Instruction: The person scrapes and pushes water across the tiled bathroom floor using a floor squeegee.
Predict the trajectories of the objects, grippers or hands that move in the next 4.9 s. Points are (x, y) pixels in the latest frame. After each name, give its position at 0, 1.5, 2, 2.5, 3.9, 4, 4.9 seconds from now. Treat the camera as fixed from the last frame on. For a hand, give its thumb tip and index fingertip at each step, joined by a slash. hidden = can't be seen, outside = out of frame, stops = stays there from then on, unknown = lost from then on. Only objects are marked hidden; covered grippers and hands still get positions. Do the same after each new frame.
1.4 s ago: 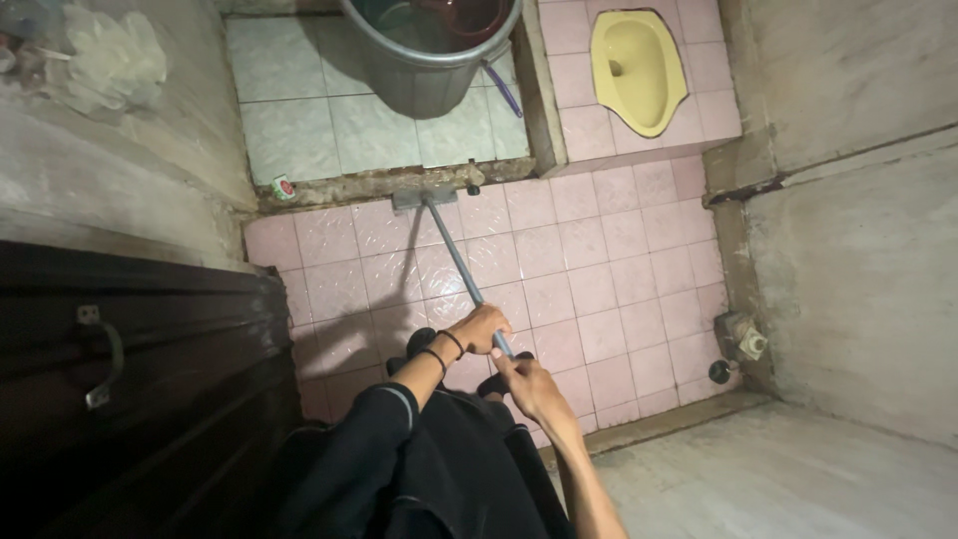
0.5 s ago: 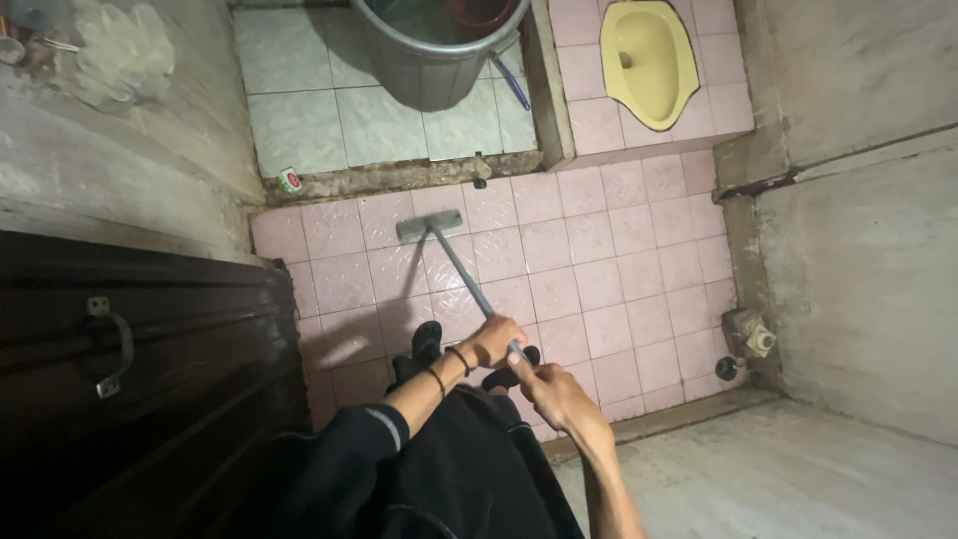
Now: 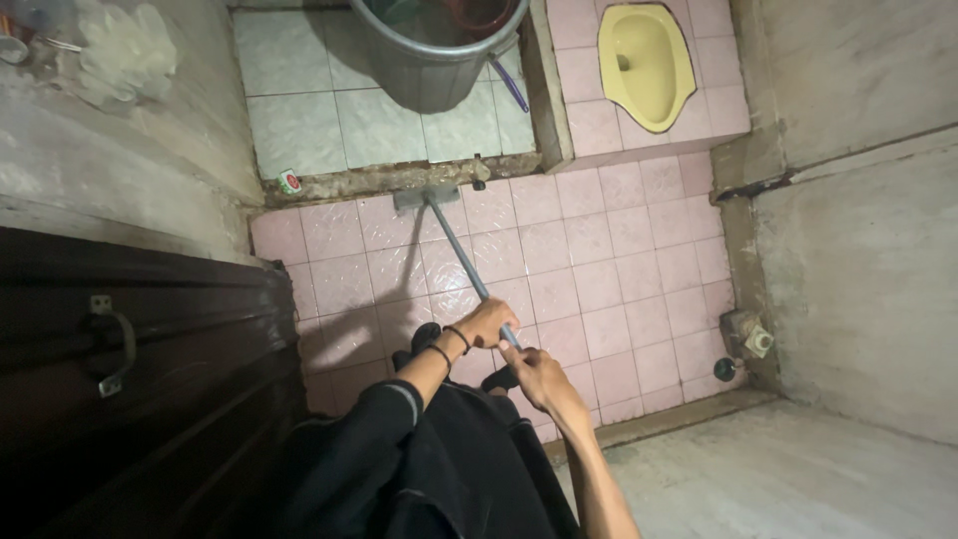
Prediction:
gray long-handled floor squeegee: (464, 262) (468, 265) (469, 259) (467, 280) (425, 289) (421, 283) (418, 280)
left hand: (504, 338)/(500, 332) (505, 344)/(507, 338) (508, 339)/(508, 334) (513, 349)/(508, 346) (480, 350)/(472, 348) (476, 339)/(470, 339) (472, 338)/(469, 337)
right hand: (504, 344)/(518, 377) (502, 348)/(518, 381) (503, 344)/(521, 376) (507, 358)/(533, 398) (460, 369)/(488, 398) (455, 363)/(485, 395) (454, 358)/(477, 382)

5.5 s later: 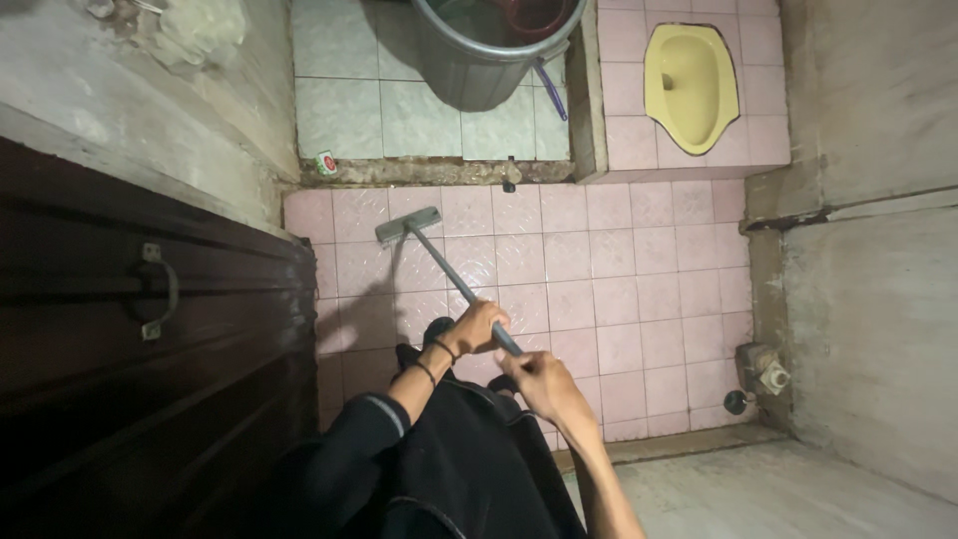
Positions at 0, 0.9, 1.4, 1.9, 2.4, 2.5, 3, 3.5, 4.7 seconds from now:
gray long-handled floor squeegee: (452, 275) (464, 276) (461, 307) (459, 285) (458, 266) (460, 262) (469, 276) (475, 283) (488, 257)
left hand: (502, 336)/(496, 334) (510, 338)/(508, 335) (512, 367)/(508, 363) (510, 360)/(506, 354) (503, 341)/(499, 338) (505, 340)/(500, 336) (515, 344)/(515, 343) (513, 360)/(508, 355) (526, 343)/(515, 338)
right hand: (496, 360)/(513, 388) (509, 360)/(531, 396) (502, 389)/(518, 416) (501, 378)/(522, 412) (499, 359)/(510, 389) (500, 357)/(517, 393) (509, 359)/(518, 390) (509, 372)/(525, 406) (526, 345)/(532, 388)

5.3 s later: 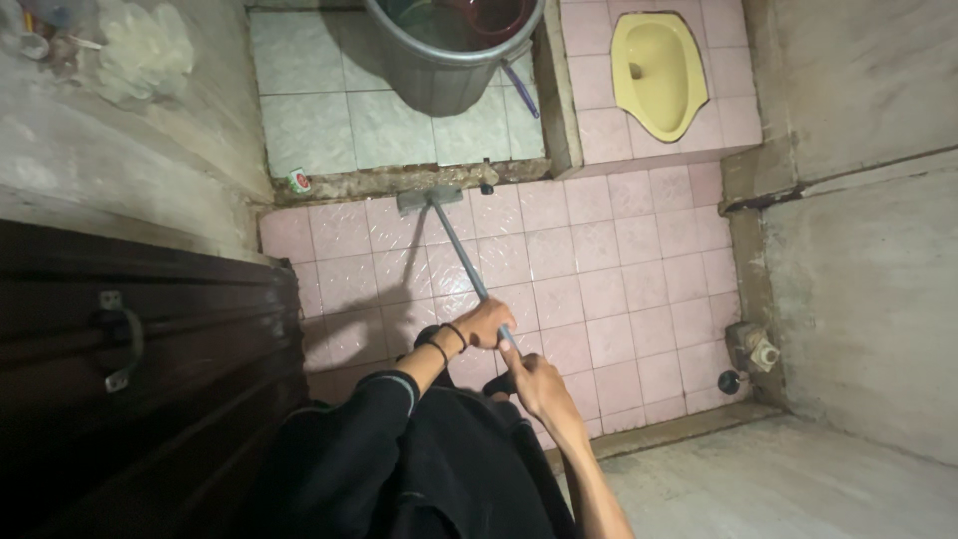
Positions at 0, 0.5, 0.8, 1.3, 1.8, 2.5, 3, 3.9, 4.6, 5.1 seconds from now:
gray long-handled floor squeegee: (463, 259) (478, 259) (483, 265) (484, 251) (508, 271) (537, 270) (557, 269) (580, 279) (575, 281) (587, 288)
left hand: (504, 343)/(499, 334) (516, 342)/(516, 336) (519, 349)/(523, 345) (521, 338)/(517, 330) (544, 359)/(540, 351) (566, 358)/(566, 351) (592, 363)/(591, 351) (618, 366)/(616, 357) (617, 359)/(615, 352) (622, 366)/(619, 362)
right hand: (506, 344)/(519, 390) (519, 343)/(529, 390) (525, 351)/(539, 402) (524, 338)/(535, 384) (554, 355)/(566, 408) (577, 358)/(590, 406) (602, 368)/(618, 407) (629, 371)/(654, 409) (630, 360)/(657, 404) (643, 370)/(668, 415)

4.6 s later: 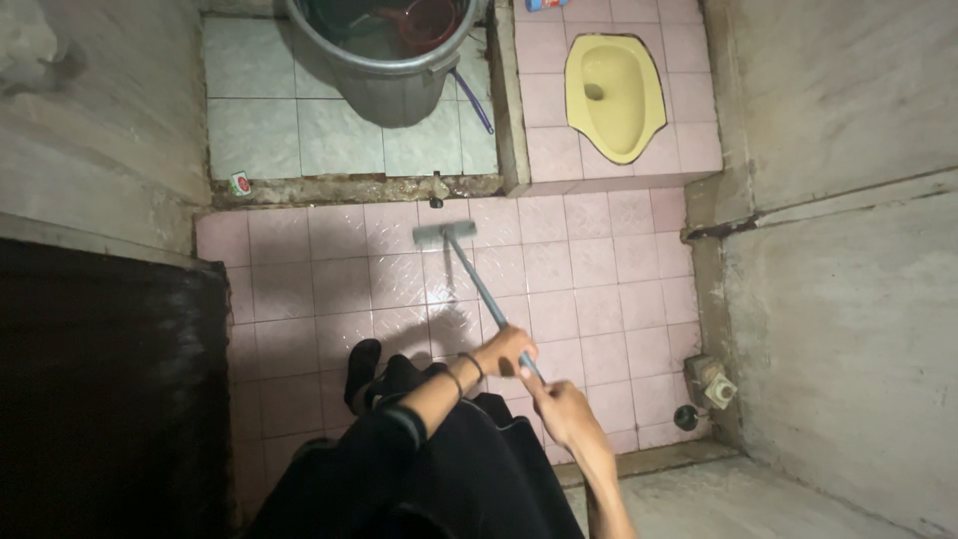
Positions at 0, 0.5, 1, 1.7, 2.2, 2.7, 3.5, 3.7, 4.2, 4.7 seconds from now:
gray long-handled floor squeegee: (481, 287) (491, 295) (492, 284) (494, 282) (491, 265) (485, 280) (475, 272) (468, 277) (432, 276) (413, 281)
left hand: (527, 371)/(525, 364) (531, 379)/(529, 374) (534, 366)/(527, 360) (533, 368)/(531, 359) (526, 343)/(520, 333) (517, 365)/(516, 353) (509, 358)/(510, 346) (503, 360)/(504, 351) (469, 355)/(472, 345) (455, 368)/(458, 358)
right hand: (522, 371)/(549, 418) (533, 381)/(558, 431) (537, 370)/(560, 417) (531, 373)/(554, 414) (524, 345)/(545, 392) (512, 370)/(537, 411) (504, 364)/(527, 405) (500, 365)/(525, 408) (460, 352)/(485, 392) (443, 388)/(455, 390)

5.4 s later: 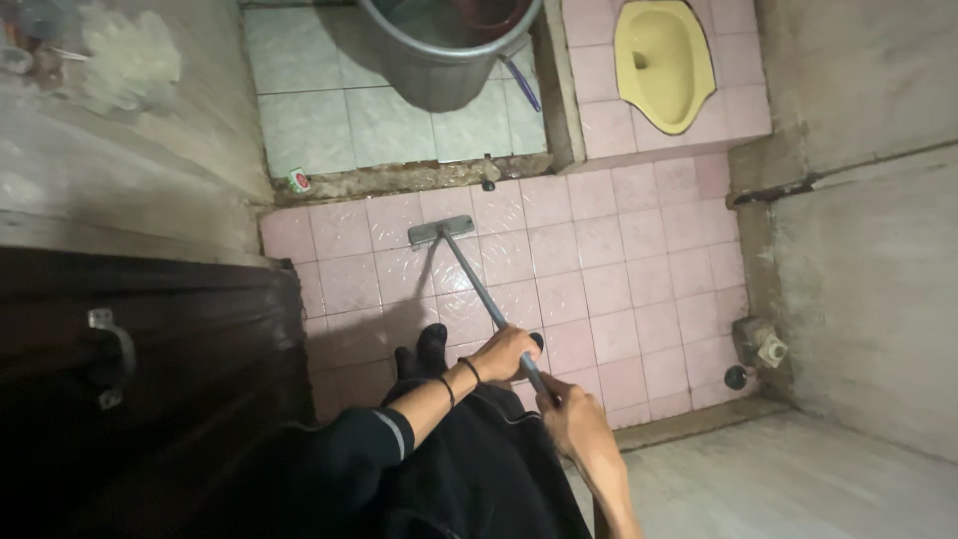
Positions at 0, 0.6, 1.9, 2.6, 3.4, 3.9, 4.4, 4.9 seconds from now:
gray long-handled floor squeegee: (481, 289) (475, 287) (453, 297) (449, 302) (433, 322) (421, 316) (401, 325) (385, 327)
left hand: (527, 358)/(526, 360) (518, 359)/(516, 358) (497, 370)/(492, 367) (503, 372)/(498, 373) (500, 387)/(489, 387) (496, 384)/(488, 379) (480, 371)/(469, 373) (471, 370)/(462, 376)
right hand: (540, 393)/(544, 375) (535, 391)/(537, 374) (507, 402)/(505, 389) (511, 407)/(507, 397) (507, 430)/(502, 410) (502, 422)/(499, 400) (482, 415)/(480, 395) (461, 417)/(460, 405)

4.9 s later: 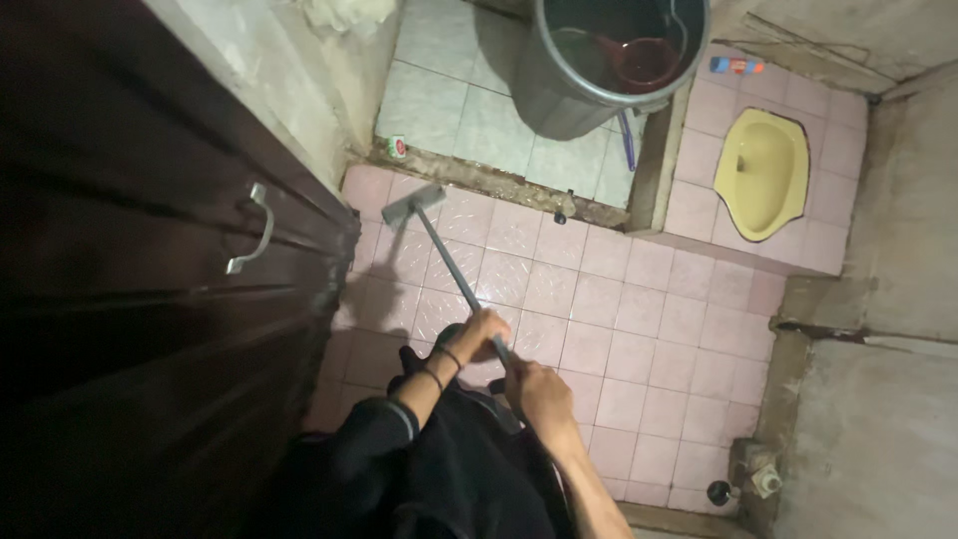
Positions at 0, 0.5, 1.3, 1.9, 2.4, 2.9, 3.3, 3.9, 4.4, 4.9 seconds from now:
gray long-handled floor squeegee: (454, 269) (434, 260) (424, 253) (425, 249) (417, 248) (413, 253) (423, 263) (428, 262) (425, 262) (427, 251)
left hand: (507, 342)/(499, 345) (493, 342)/(492, 339) (473, 335)/(464, 330) (473, 331)/(468, 327) (468, 336)/(462, 328) (478, 330)/(474, 328) (487, 345)/(477, 343) (488, 339)/(477, 336) (490, 341)/(479, 340) (489, 327)/(478, 325)
right hand: (509, 369)/(508, 359) (491, 377)/(487, 354) (474, 366)/(474, 341) (473, 365)/(475, 332) (466, 368)/(470, 340) (477, 373)/(475, 336) (490, 379)/(486, 341) (485, 383)/(486, 336) (484, 386)/(485, 351) (490, 373)/(489, 344)

